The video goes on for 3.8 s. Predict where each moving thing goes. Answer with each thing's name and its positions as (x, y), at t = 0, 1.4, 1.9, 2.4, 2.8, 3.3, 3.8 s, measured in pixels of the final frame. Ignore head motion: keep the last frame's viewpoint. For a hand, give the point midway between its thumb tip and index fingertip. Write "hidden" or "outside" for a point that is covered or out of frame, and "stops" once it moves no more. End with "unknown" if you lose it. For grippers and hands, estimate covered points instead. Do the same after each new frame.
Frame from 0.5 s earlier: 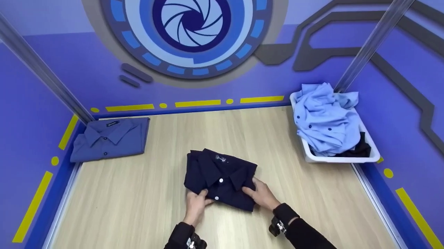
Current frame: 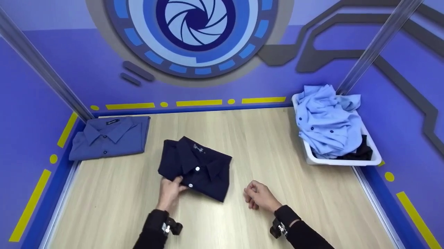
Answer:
folded navy shirt: (196, 169) (106, 126) (106, 138) stops
left hand: (182, 176) (95, 137) (98, 152) (99, 149) (101, 151) (126, 161) unknown

